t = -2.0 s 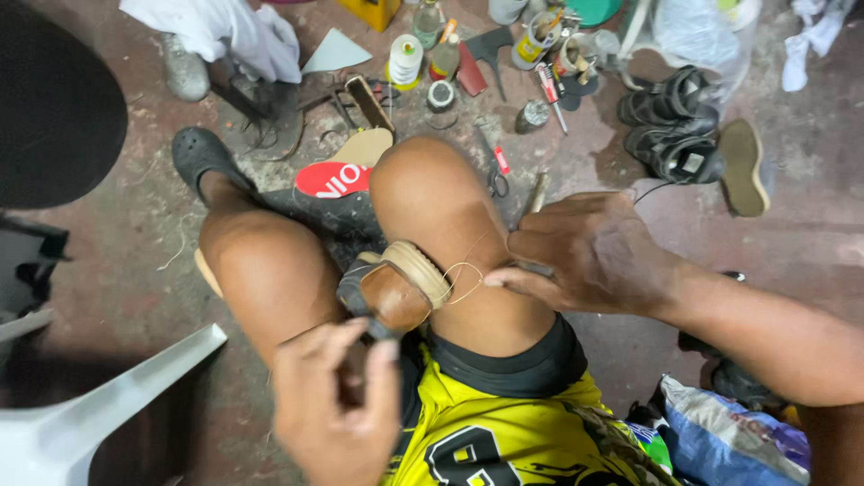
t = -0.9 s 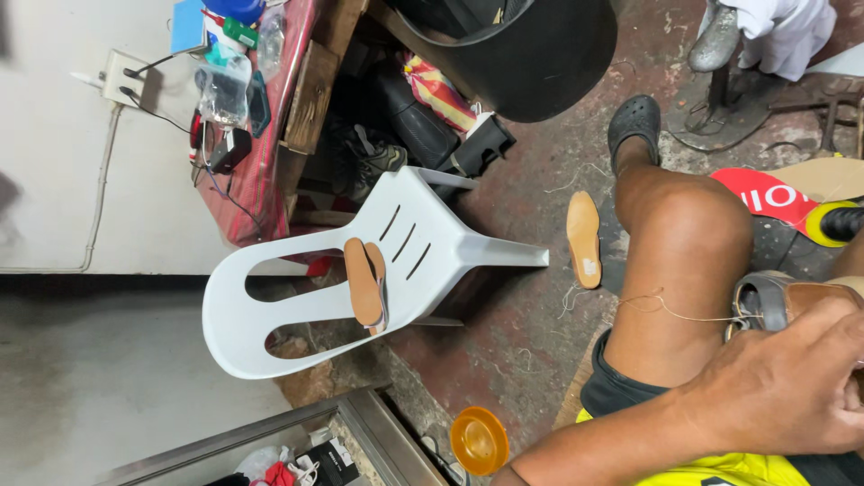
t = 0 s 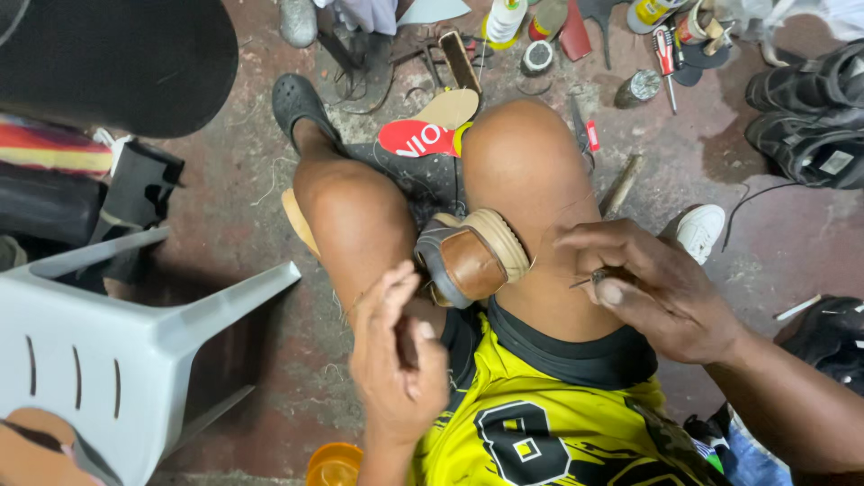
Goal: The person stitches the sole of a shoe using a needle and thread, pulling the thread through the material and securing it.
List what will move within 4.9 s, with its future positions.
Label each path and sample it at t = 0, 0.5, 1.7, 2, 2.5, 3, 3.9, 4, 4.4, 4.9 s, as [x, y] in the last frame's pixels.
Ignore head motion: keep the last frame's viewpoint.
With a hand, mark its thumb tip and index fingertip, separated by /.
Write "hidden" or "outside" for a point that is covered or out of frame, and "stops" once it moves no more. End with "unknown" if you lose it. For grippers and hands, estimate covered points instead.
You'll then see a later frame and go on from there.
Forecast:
gray and brown shoe with tan sole: [468, 258] [457, 256] [457, 244] [458, 244] [450, 251] [455, 244] [453, 232] [452, 230] [447, 227] [440, 240]
stitching awl: [597, 277] [529, 264] [529, 255] [573, 242] [515, 181] [711, 150] [522, 237] [516, 238] [513, 230] hidden
beige stitching thread: [532, 261] [355, 334] [373, 295] [371, 291] [367, 301] [552, 230] [548, 211] [545, 210] [357, 301] [398, 293]
left hand: [424, 317]/[413, 277] [274, 355]/[276, 403] [454, 267]/[452, 238] [455, 267]/[473, 251] [469, 264]/[475, 249] [450, 270]/[463, 252] [464, 254]/[469, 239] [464, 253]/[472, 241] [463, 254]/[463, 243] [369, 303]/[379, 318]
right hand: [583, 289]/[557, 239] [479, 295]/[484, 242] [521, 273]/[533, 239] [539, 258]/[553, 263] [488, 201]/[506, 224] [732, 127]/[722, 146] [549, 268]/[522, 237] [549, 280]/[524, 243] [546, 266]/[526, 245] [513, 253]/[522, 239]

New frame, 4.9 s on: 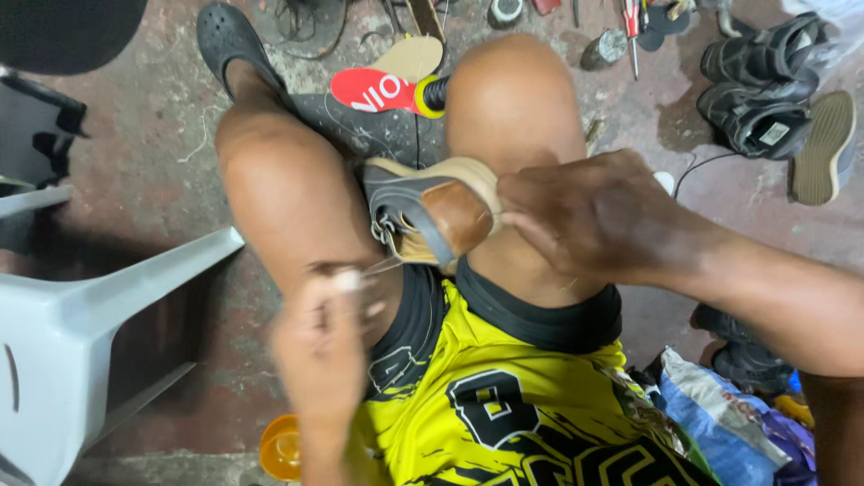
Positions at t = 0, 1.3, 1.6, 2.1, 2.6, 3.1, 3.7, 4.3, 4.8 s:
gray and brown shoe with tan sole: [432, 209] [445, 220] [447, 211] [440, 213] [450, 195] [473, 192] [461, 194] [462, 204] [447, 213]
stitching awl: hidden [521, 235] [546, 214] [591, 176] [611, 225] [534, 243] [569, 243] [610, 243] [530, 244]
beige stitching thread: [382, 267] [347, 299] [346, 287] [531, 202] [542, 223] [520, 245] [546, 200] [542, 223] [336, 315]
left hand: [351, 279]/[362, 295] [457, 249]/[469, 235] [452, 251]/[450, 254] [443, 245]/[453, 223] [540, 252]/[524, 232] [474, 266]/[471, 219] [549, 283]/[481, 188] [437, 284]/[417, 243] [250, 342]/[255, 391]
right hand: [512, 223]/[523, 208] [532, 249]/[541, 239] [557, 257]/[540, 226] [555, 204]/[636, 181] [562, 241]/[608, 209] [542, 258]/[552, 236] [608, 156]/[622, 154] [596, 264]/[563, 216] [480, 272]/[490, 215]

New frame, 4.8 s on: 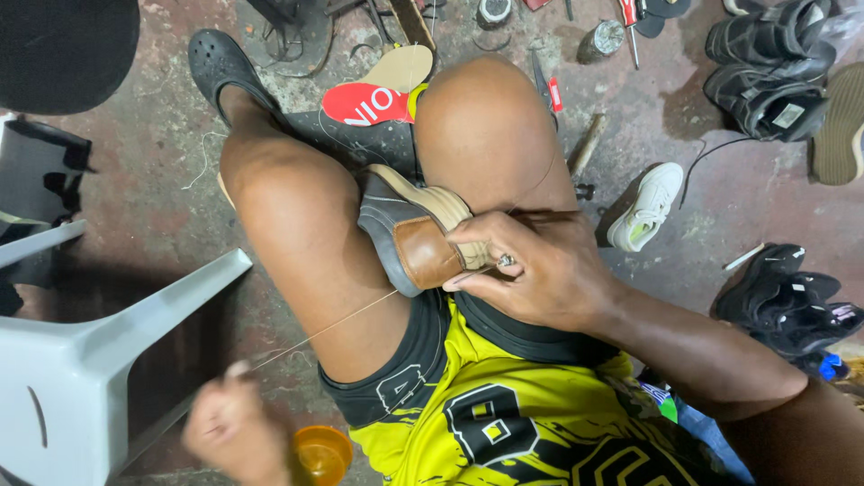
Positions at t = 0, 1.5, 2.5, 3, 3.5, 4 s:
gray and brown shoe with tan sole: [416, 232] [426, 227] [419, 221] [431, 218] [417, 221] [398, 224]
stitching awl: [504, 259] [562, 230] [551, 175] [567, 199] [496, 235] [469, 233]
beige stitching thread: [324, 331] [332, 304] [512, 84] [543, 190] [524, 188] [498, 195]
left hand: [239, 366]/[247, 413] [429, 265]/[435, 234] [423, 268]/[434, 232] [446, 249]/[445, 229] [441, 249]/[446, 230] [431, 249]/[439, 240]
right hand: [455, 290]/[460, 233] [527, 247]/[537, 248] [567, 178]/[549, 195] [589, 211]/[572, 194] [533, 259]/[500, 226] [532, 289]/[478, 236]

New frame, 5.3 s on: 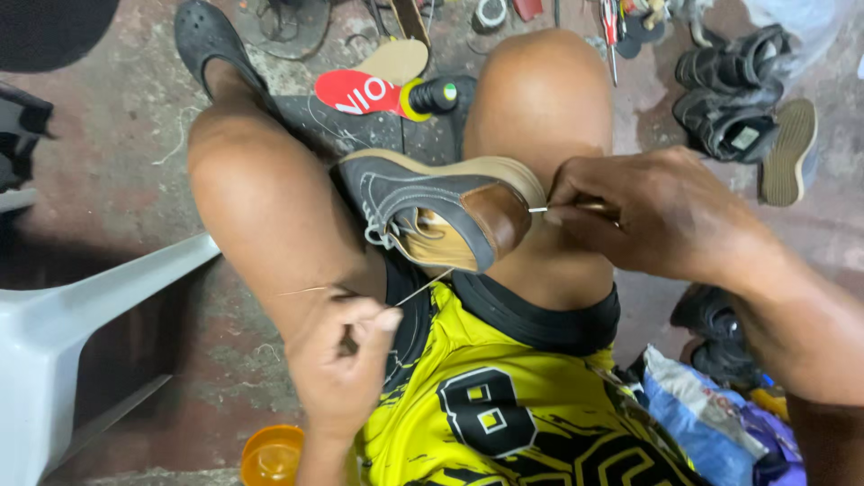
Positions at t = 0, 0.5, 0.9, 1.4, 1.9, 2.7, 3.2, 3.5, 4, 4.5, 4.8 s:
gray and brown shoe with tan sole: [435, 209] [430, 207] [424, 204] [422, 203] [433, 195] [434, 191] [446, 186] [432, 171] [459, 189] [476, 190] [455, 183]
stitching awl: [567, 208] [515, 219] [505, 216] [504, 213] [613, 205] [588, 235] [579, 181] [488, 255] [540, 235] [579, 220] [553, 219]
beige stitching thread: [421, 286] [333, 277] [330, 278] [325, 278] [520, 202] [377, 261] [532, 240] [474, 266] [496, 249] [424, 251] [407, 252]
left hand: [397, 308]/[376, 307] [431, 238]/[438, 230] [450, 234]/[459, 225] [432, 243]/[430, 253] [424, 256]/[408, 231] [488, 263]/[477, 192] [519, 265]/[456, 172] [509, 264]/[447, 169] [535, 268]/[461, 171] [438, 268]/[426, 258] [385, 263]/[382, 311]
right hand: [561, 219]/[566, 201] [521, 236]/[531, 222] [514, 234]/[525, 218] [537, 233]/[522, 218] [558, 220]/[613, 193] [554, 257]/[552, 247] [552, 212]/[558, 165] [488, 263]/[494, 242] [629, 180]/[609, 139] [537, 258]/[528, 213] [468, 253]/[463, 187]

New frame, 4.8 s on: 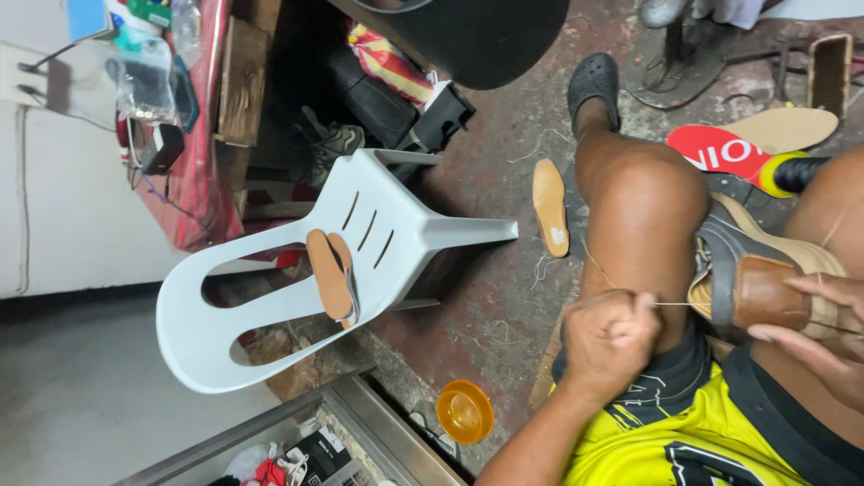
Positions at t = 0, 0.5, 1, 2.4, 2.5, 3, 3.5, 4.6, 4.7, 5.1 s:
gray and brown shoe with tan sole: [759, 277] [733, 290] [735, 293] [711, 279] [708, 276] [713, 288] [714, 279] [715, 269] stops
stitching awl: outside [816, 340] outside [832, 323] [840, 321] outside hidden [810, 328] [821, 322] [827, 328]
beige stitching thread: [674, 304] [640, 294] [607, 285] [744, 344] [741, 342] outside [849, 348] [593, 278] [594, 279] [613, 276]
left hand: [647, 301]/[616, 336] [673, 305]/[682, 285] [714, 320]/[713, 310] [721, 314]/[735, 315] [713, 314]/[722, 321] [689, 305]/[706, 311] [718, 318]/[729, 301] [733, 322]/[733, 306] [735, 320]/[734, 307] [750, 311]/[750, 300]
right hand: [729, 347]/[766, 284] [741, 352]/[780, 299] [803, 395]/outside [784, 316]/[799, 335] [784, 313]/[804, 331] outside outside [859, 414]/[826, 335] outside/[828, 334] [789, 338]/[794, 317]

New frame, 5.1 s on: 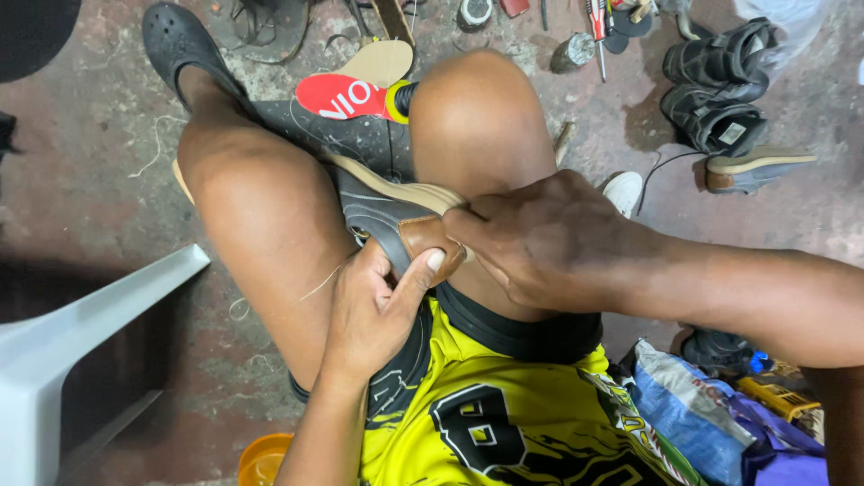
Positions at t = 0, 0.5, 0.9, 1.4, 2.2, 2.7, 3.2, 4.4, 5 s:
gray and brown shoe with tan sole: [397, 219] [403, 228] [408, 224] [407, 231] [412, 224] [425, 216] [456, 186] [477, 203] [461, 203]
stitching awl: [496, 232] [502, 240] [543, 229] [509, 247] [556, 244] [586, 243] [587, 225] [621, 280] hidden
beige stitching thread: [319, 285] [297, 284] [382, 315] [310, 316] [310, 307] [521, 262] [542, 224] hidden [499, 299]
left hand: [443, 247]/[440, 232] [196, 358]/[134, 366] [340, 351]/[329, 338] [420, 279]/[428, 276] [441, 280]/[429, 289] [410, 296]/[390, 271] [513, 252]/[510, 240] [485, 297]/[492, 246] [546, 308]/[469, 204]
right hand: [479, 255]/[472, 236] [510, 244]/[522, 230] [531, 247]/[533, 225] [543, 290]/[514, 269] [547, 268]/[530, 241] [567, 256]/[626, 235] [575, 264]/[593, 221] [596, 306]/[594, 297] [635, 164]/[640, 143]

